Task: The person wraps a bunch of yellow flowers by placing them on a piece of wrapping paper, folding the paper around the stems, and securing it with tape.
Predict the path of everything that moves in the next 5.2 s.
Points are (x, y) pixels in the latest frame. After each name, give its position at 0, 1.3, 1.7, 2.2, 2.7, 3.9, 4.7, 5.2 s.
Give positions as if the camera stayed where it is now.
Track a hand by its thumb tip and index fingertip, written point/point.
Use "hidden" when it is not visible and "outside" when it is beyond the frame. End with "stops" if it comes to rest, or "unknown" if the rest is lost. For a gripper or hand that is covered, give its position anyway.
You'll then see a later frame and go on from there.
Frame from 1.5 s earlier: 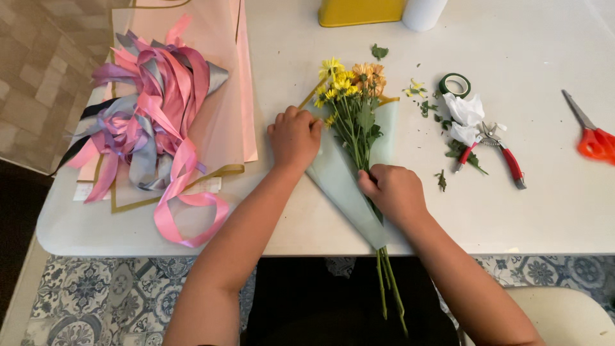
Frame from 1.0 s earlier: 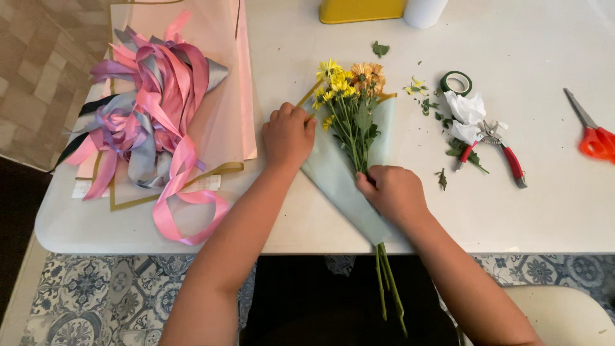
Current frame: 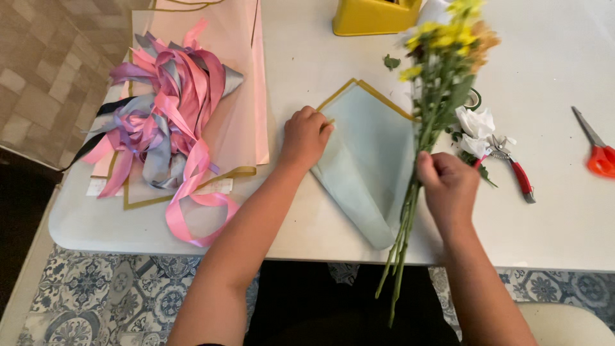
bunch of yellow and orange flowers: (430, 120) (500, 129) stops
pale blue gold-edged wrapping paper: (362, 159) (377, 154) (375, 155) (375, 157) (376, 158) (391, 157) stops
left hand: (330, 129)/(323, 128) (321, 116)/(310, 119) (317, 113)/(305, 123) (319, 122)/(305, 125) (317, 124)/(301, 123) (345, 137)/(334, 100) (321, 116)/(320, 107) (347, 151)/(335, 119)
right hand: (419, 157)/(419, 170) (346, 165)/(356, 172) (361, 193)/(359, 186) (373, 221)/(371, 180) (379, 221)/(382, 204) (362, 234)/(372, 207) (364, 241)/(367, 220) (370, 238)/(367, 220)

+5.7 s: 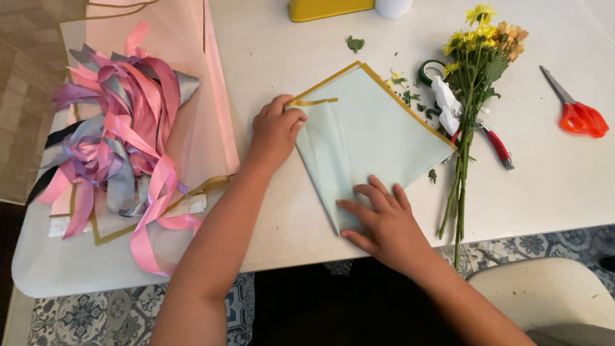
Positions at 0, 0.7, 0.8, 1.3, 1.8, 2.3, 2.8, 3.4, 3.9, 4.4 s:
pale blue gold-edged wrapping paper: (364, 144) (365, 141) (366, 140) (362, 140) (361, 137) (344, 139) (341, 139) (339, 136) (337, 137) (332, 136)
left hand: (300, 126)/(302, 115) (319, 139)/(315, 126) (334, 177)/(314, 125) (342, 200)/(326, 155) (343, 215)/(345, 182) (337, 227)/(344, 187) (337, 228)/(346, 182) (342, 218)/(335, 170) (330, 193)/(305, 145) (326, 195)/(300, 145)
right hand: (343, 233)/(341, 203) (344, 225)/(340, 203) (344, 228)/(343, 203) (342, 241)/(340, 209) (353, 201)/(369, 169) (352, 206)/(358, 168) (357, 206)/(357, 166) (348, 215)/(342, 193) (345, 217)/(341, 196) (330, 169)/(317, 143)

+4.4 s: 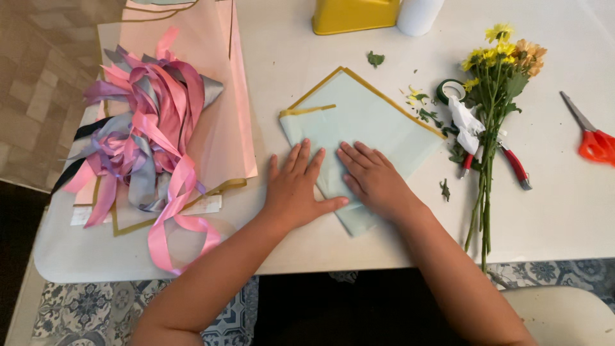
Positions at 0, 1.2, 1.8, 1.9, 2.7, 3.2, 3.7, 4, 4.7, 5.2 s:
pale blue gold-edged wrapping paper: (353, 146) (354, 145) (350, 149) (352, 152) (354, 154) (350, 155) (346, 153) (350, 153) (341, 151) (344, 149)
left hand: (344, 203)/(321, 153) (322, 159)/(296, 119) (343, 204)/(308, 145) (346, 211)/(312, 150) (345, 218)/(330, 155) (354, 228)/(328, 155) (357, 228)/(331, 157) (357, 232)/(341, 160) stops
right hand: (348, 178)/(337, 152) (340, 229)/(339, 171) (346, 238)/(349, 176) (348, 243)/(352, 182) (434, 174)/(416, 152) (411, 192)/(398, 180) (391, 168)/(389, 158) (420, 181)/(402, 171) (355, 168)/(355, 157) (356, 158)/(363, 147)

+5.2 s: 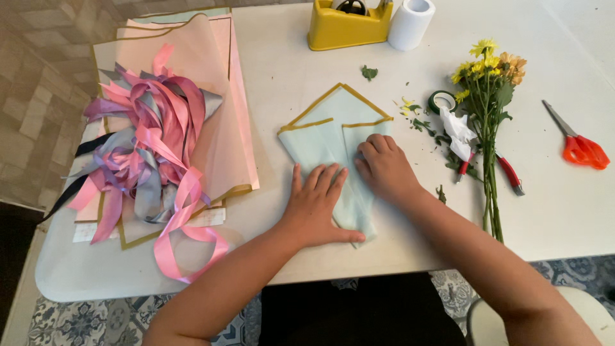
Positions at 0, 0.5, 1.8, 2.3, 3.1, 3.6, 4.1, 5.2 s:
pale blue gold-edged wrapping paper: (342, 159) (349, 159) (360, 151) (364, 153) (368, 166) stops
left hand: (362, 238)/(344, 171) (363, 232)/(340, 173) (359, 211)/(343, 171) (328, 202)/(321, 159) (304, 163)/(298, 163) (306, 152)/(302, 149) (318, 149)/(304, 155) (340, 157)/(312, 152)
right hand: (354, 167)/(360, 156) (386, 191)/(390, 161) (384, 213)/(383, 195) (379, 218)/(379, 185) (399, 228)/(407, 208) (392, 235)/(382, 219) (390, 245)/(395, 244) (380, 265)/(363, 240)

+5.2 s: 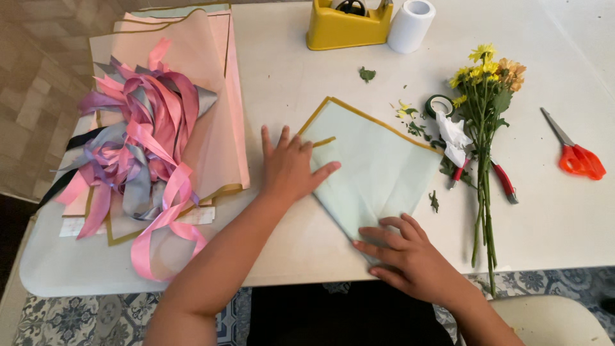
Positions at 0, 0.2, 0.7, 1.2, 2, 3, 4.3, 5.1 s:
pale blue gold-edged wrapping paper: (362, 172) (366, 171) (364, 169) (363, 169) (365, 168) (358, 165) (379, 161) (375, 158)
left hand: (335, 158)/(307, 152) (337, 175)/(314, 139) (329, 178)/(313, 148) (327, 181)/(323, 167) (343, 216)/(341, 178) (354, 248)/(353, 190) (360, 255)/(338, 243) (336, 237)/(336, 233)
right hand: (371, 270)/(355, 244) (365, 269)/(345, 243) (361, 263)/(343, 228) (360, 259)/(343, 231) (360, 268)/(344, 237) (384, 218)/(370, 211) (361, 230)/(362, 229) (357, 230)/(361, 210)

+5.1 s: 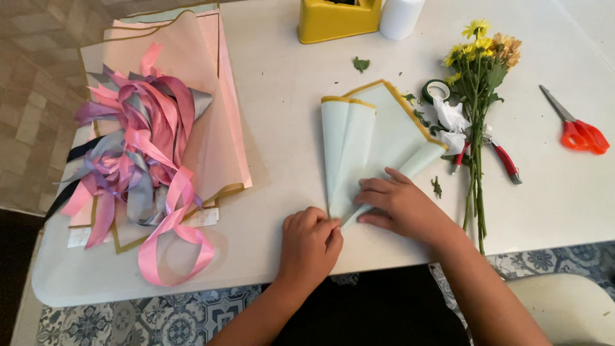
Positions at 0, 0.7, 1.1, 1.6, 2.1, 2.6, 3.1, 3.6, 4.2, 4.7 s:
pale blue gold-edged wrapping paper: (372, 149) (362, 146) (354, 143) (350, 141) (346, 144) (355, 149) (351, 154) (357, 159) (368, 172) (370, 173)
left hand: (338, 230)/(338, 226) (339, 219)/(338, 203) (337, 217)/(330, 195) (336, 217)/(325, 188) (335, 216)/(322, 193) (330, 215)/(324, 197) (340, 228)/(338, 204) (351, 239)/(347, 210) (355, 253)/(354, 223) (343, 252)/(345, 224)
right hand: (358, 221)/(361, 202) (357, 184)/(360, 142) (354, 178)/(360, 150) (355, 184)/(350, 151) (386, 130)/(390, 93) (399, 129)/(393, 96) (368, 131)/(366, 108) (385, 133)/(396, 114) (378, 144)/(374, 136) (385, 159)/(367, 137)

